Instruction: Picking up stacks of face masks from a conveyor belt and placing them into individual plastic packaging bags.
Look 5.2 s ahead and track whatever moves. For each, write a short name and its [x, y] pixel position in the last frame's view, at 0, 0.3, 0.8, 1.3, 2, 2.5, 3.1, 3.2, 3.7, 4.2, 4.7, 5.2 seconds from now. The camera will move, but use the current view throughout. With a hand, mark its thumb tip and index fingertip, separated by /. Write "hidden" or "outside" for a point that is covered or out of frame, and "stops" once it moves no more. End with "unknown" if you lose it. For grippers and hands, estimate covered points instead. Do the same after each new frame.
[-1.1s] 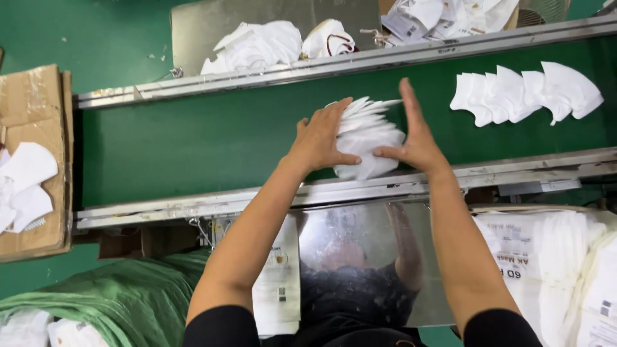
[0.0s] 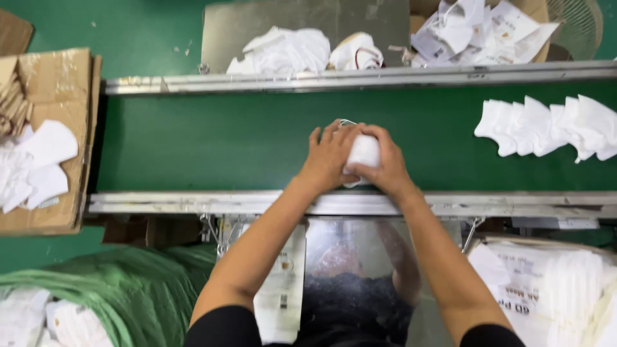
stack of white face masks: [361, 154] [384, 178] [370, 256] [366, 280] [331, 310] [361, 275] [359, 268] [370, 264] [386, 285] [355, 263] [347, 282] hidden
printed plastic mask bag: [281, 280] [281, 280] [281, 280] [281, 280] [281, 280] [270, 285] [342, 316] [343, 308] [319, 300] [310, 306] [336, 315] [348, 316]
left hand: [360, 173]/[364, 124] [368, 190]/[362, 131] [313, 248]/[296, 213] [356, 297]/[359, 254] [322, 320]/[330, 289] [273, 260]/[272, 255] [344, 307]/[341, 300] [352, 317]/[352, 307] [347, 320]/[350, 315] [352, 310]/[350, 306] [340, 313]/[331, 274] [363, 322]/[357, 293]
right hand: [350, 167]/[366, 128] [381, 151]/[386, 143] [362, 227]/[378, 220] [351, 301]/[365, 256] [321, 333]/[329, 291] [376, 274]/[373, 251] [358, 289]/[363, 258] [368, 280]/[377, 254] [395, 288]/[382, 259] [366, 291]/[359, 244] [372, 308]/[359, 283] [372, 322]/[353, 300]

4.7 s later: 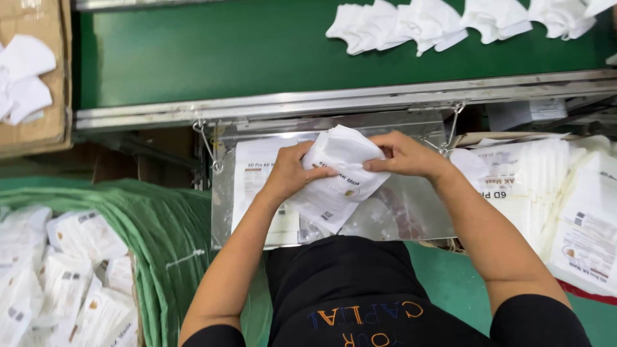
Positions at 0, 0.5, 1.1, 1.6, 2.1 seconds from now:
printed plastic mask bag: [335, 188] [344, 193] [333, 188] [365, 166] [414, 159]
small bunch of white face masks: [563, 15] [563, 15] [563, 15] [563, 15] outside
left hand: [337, 176]/[327, 149] [359, 186]/[351, 165] [327, 161]/[326, 157] [344, 139]/[337, 135] [281, 49]/[272, 46]
right hand: [366, 171]/[353, 156] [367, 192]/[349, 176] [330, 167]/[327, 154] [457, 111]/[457, 115] [433, 27]/[444, 6]

